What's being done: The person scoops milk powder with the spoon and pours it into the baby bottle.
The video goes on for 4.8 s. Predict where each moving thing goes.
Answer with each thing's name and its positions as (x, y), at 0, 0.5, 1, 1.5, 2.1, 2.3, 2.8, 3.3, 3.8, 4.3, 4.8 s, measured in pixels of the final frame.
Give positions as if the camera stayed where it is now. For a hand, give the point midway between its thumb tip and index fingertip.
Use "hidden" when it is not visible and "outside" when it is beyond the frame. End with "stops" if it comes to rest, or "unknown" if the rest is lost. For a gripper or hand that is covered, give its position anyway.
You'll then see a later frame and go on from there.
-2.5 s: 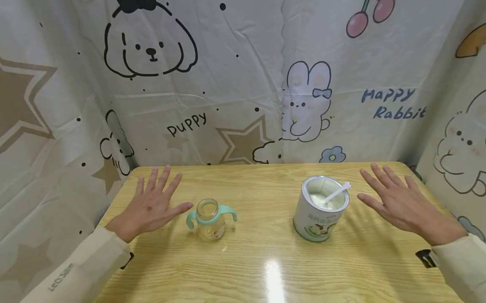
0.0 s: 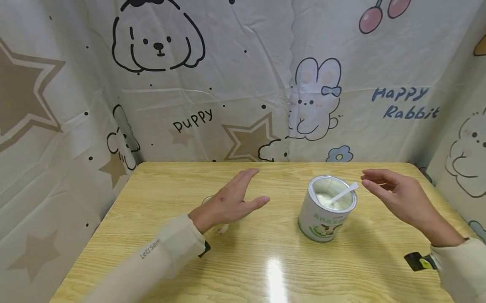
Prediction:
left hand: (262, 181) (275, 184) (287, 187) (294, 191) (306, 195) (308, 195) (316, 195) (321, 196) stops
right hand: (360, 177) (360, 179) (357, 178) (355, 179) (354, 180) (352, 179) (351, 180) (348, 183) (347, 184) (349, 180) (363, 183)

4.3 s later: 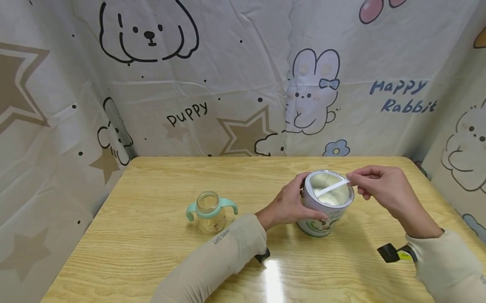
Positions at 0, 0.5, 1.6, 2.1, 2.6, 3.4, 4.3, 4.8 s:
white plastic measuring spoon: (332, 187) (340, 187) (345, 179) (346, 174) (341, 172) (328, 168) (306, 168) (291, 167)
left hand: (320, 192) (319, 193) (307, 191) (296, 188) (282, 184) (253, 178) (220, 180) (213, 197)
right hand: (346, 176) (360, 178) (365, 172) (368, 167) (364, 164) (349, 161) (327, 160) (312, 160)

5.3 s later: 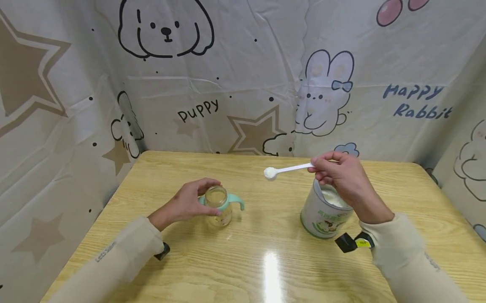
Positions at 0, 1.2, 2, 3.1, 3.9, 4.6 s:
white plastic measuring spoon: (289, 169) (256, 170) (235, 177) (229, 184) (237, 178) (261, 170)
right hand: (310, 162) (278, 163) (255, 170) (246, 183) (255, 175) (280, 166)

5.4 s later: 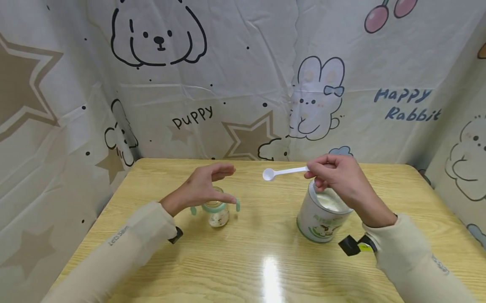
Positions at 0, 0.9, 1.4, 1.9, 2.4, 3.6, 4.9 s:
white plastic measuring spoon: (286, 171) (326, 170) (341, 172) (354, 175) (356, 186) (326, 190) (348, 188)
left hand: (236, 183) (262, 188) (278, 192) (291, 194) (302, 198) unknown
right hand: (306, 167) (347, 167) (363, 169) (377, 172) (375, 178) (330, 183) (367, 184)

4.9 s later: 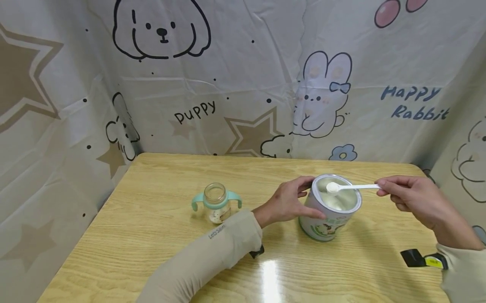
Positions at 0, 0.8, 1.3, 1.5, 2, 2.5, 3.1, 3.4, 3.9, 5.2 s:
white plastic measuring spoon: (352, 187) (350, 177) (341, 174) (336, 174) (324, 173) (311, 170) (295, 169) (286, 170) (270, 170) (234, 180)
left hand: (319, 196) (300, 193) (288, 188) (284, 186) (269, 181) (255, 178) (235, 176) (229, 176) (220, 180) (217, 191)
right hand: (372, 184) (370, 174) (360, 170) (355, 170) (345, 169) (331, 166) (314, 163) (306, 163) (289, 164) (254, 173)

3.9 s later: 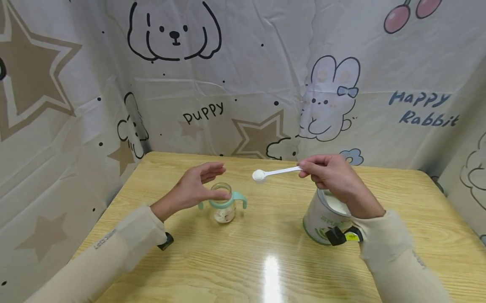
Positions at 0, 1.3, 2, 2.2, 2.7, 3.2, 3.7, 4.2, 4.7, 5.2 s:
white plastic measuring spoon: (276, 172) (241, 180) (236, 186) (233, 187) (233, 188) (234, 185) (245, 176) (257, 173) (274, 170) (288, 170)
left hand: (227, 179) (224, 191) (226, 195) (225, 195) (225, 195) (225, 193) (230, 187) (235, 184) (241, 181) (249, 177)
right hand: (296, 166) (260, 174) (254, 179) (251, 182) (252, 185) (254, 180) (265, 172) (277, 169) (294, 166) (308, 166)

